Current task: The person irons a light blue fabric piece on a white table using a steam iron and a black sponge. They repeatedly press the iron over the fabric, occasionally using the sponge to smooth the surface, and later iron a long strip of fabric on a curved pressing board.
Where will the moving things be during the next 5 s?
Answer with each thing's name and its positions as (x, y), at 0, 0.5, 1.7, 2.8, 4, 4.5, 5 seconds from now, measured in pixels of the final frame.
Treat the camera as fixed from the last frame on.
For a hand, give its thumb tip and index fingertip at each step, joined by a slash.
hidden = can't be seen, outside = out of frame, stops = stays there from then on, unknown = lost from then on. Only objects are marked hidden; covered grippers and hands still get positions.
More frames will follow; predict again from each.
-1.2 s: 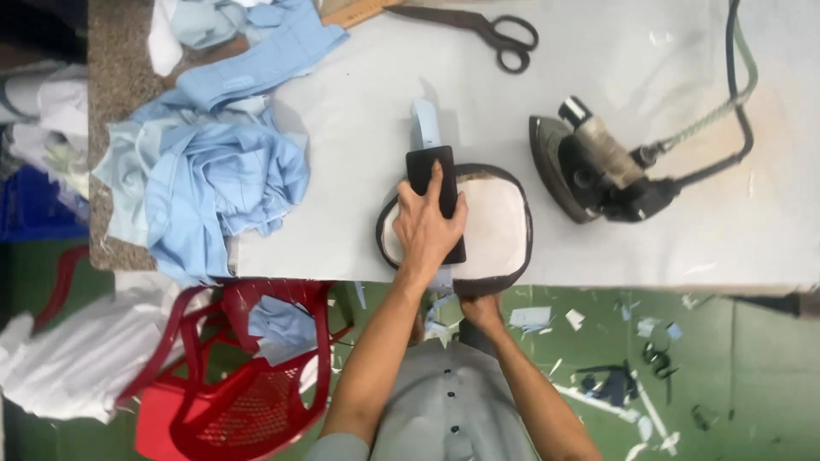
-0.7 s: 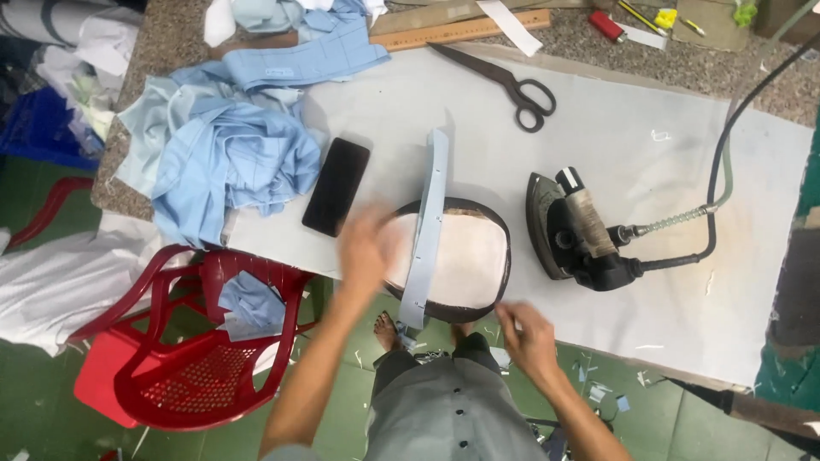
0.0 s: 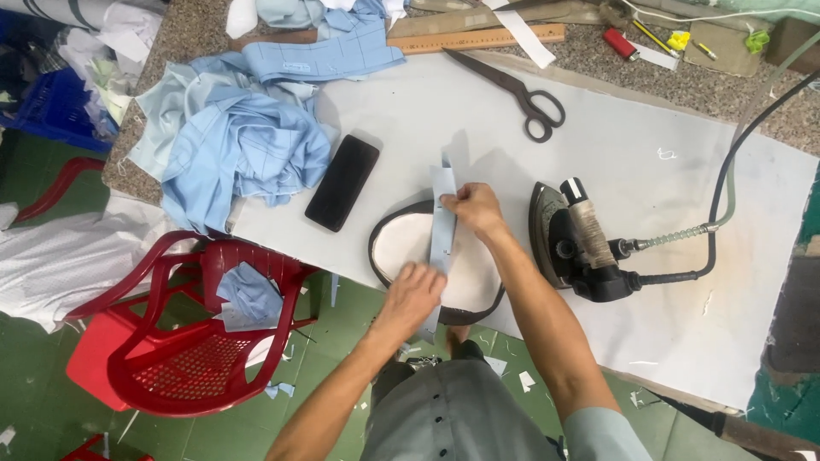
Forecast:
light blue fabric strip: (442, 241) (438, 246) (435, 257) stops
steam iron: (579, 243) (579, 243) (579, 247) (457, 275) (460, 226) (464, 202) (464, 203)
left hand: (439, 301)/(440, 286) (441, 307)/(447, 229) (430, 305)/(439, 224) (412, 178)/(427, 153) (402, 177)/(424, 152) (397, 178)/(421, 147) (404, 180)/(425, 145)
right hand: (443, 200)/(455, 204) (444, 195)/(454, 200) (563, 222)/(583, 201) (454, 236)/(480, 250) (454, 193)/(476, 213) (461, 170)/(486, 179) (458, 177)/(483, 183)

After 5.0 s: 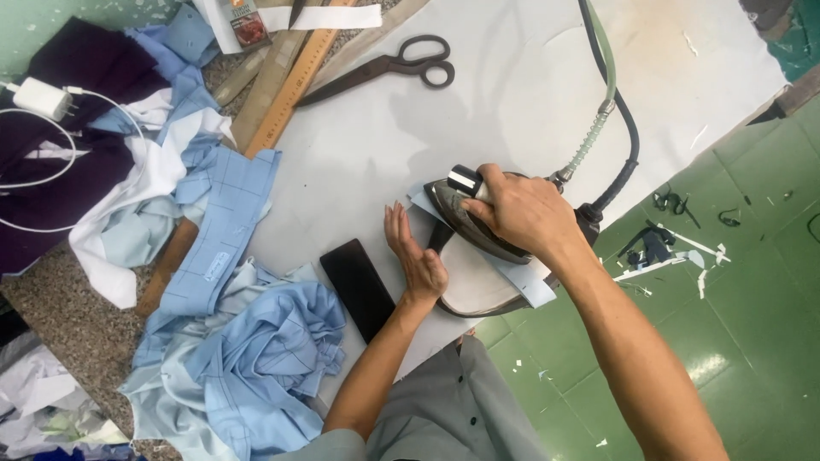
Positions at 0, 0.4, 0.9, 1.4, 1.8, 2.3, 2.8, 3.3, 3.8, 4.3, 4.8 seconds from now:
steam iron: (500, 218) (535, 256) (561, 283) (521, 228) (510, 216) (564, 285) (568, 290) (520, 236) (497, 221) (537, 255) (569, 291)
left hand: (430, 254)/(403, 208) (466, 247)/(453, 204) (459, 234)/(447, 200) (443, 243)/(410, 201) (444, 244)/(419, 207) (457, 234)/(450, 203) (455, 230)/(452, 209) (442, 242)/(413, 203) (437, 247)/(409, 209) (450, 247)/(441, 210) (456, 240)/(451, 208)
right hand: (472, 206)/(487, 183) (505, 244)/(533, 240) (539, 287)/(565, 275) (490, 224)/(518, 214) (472, 194)/(500, 192) (536, 276)/(559, 269) (543, 290)/(570, 277) (491, 226)/(518, 217) (465, 199)/(494, 195) (510, 234)/(536, 234) (545, 274)/(569, 271)

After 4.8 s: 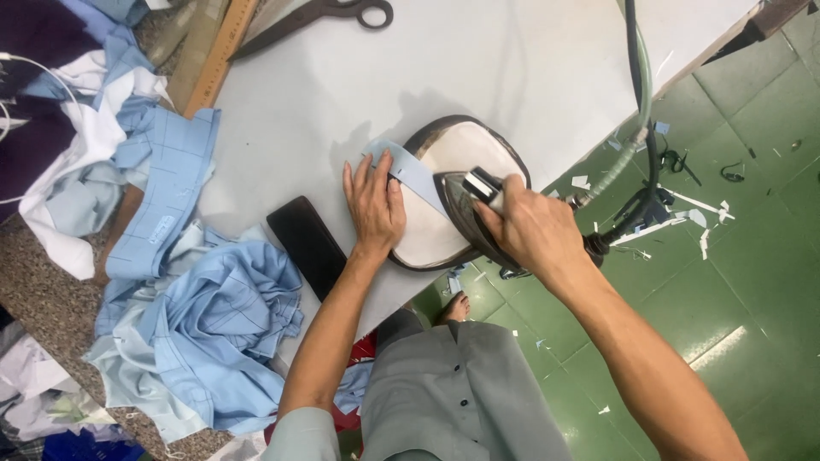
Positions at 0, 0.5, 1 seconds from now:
black rectangular phone-like block: (309, 247) (309, 247) (349, 265)
steam iron: (506, 224) (575, 223) (524, 38)
left hand: (394, 182)/(389, 151) (397, 181)/(389, 153) (363, 240)/(325, 229)
right hand: (478, 206)/(508, 204) (548, 209)/(568, 185) (493, 2)/outside

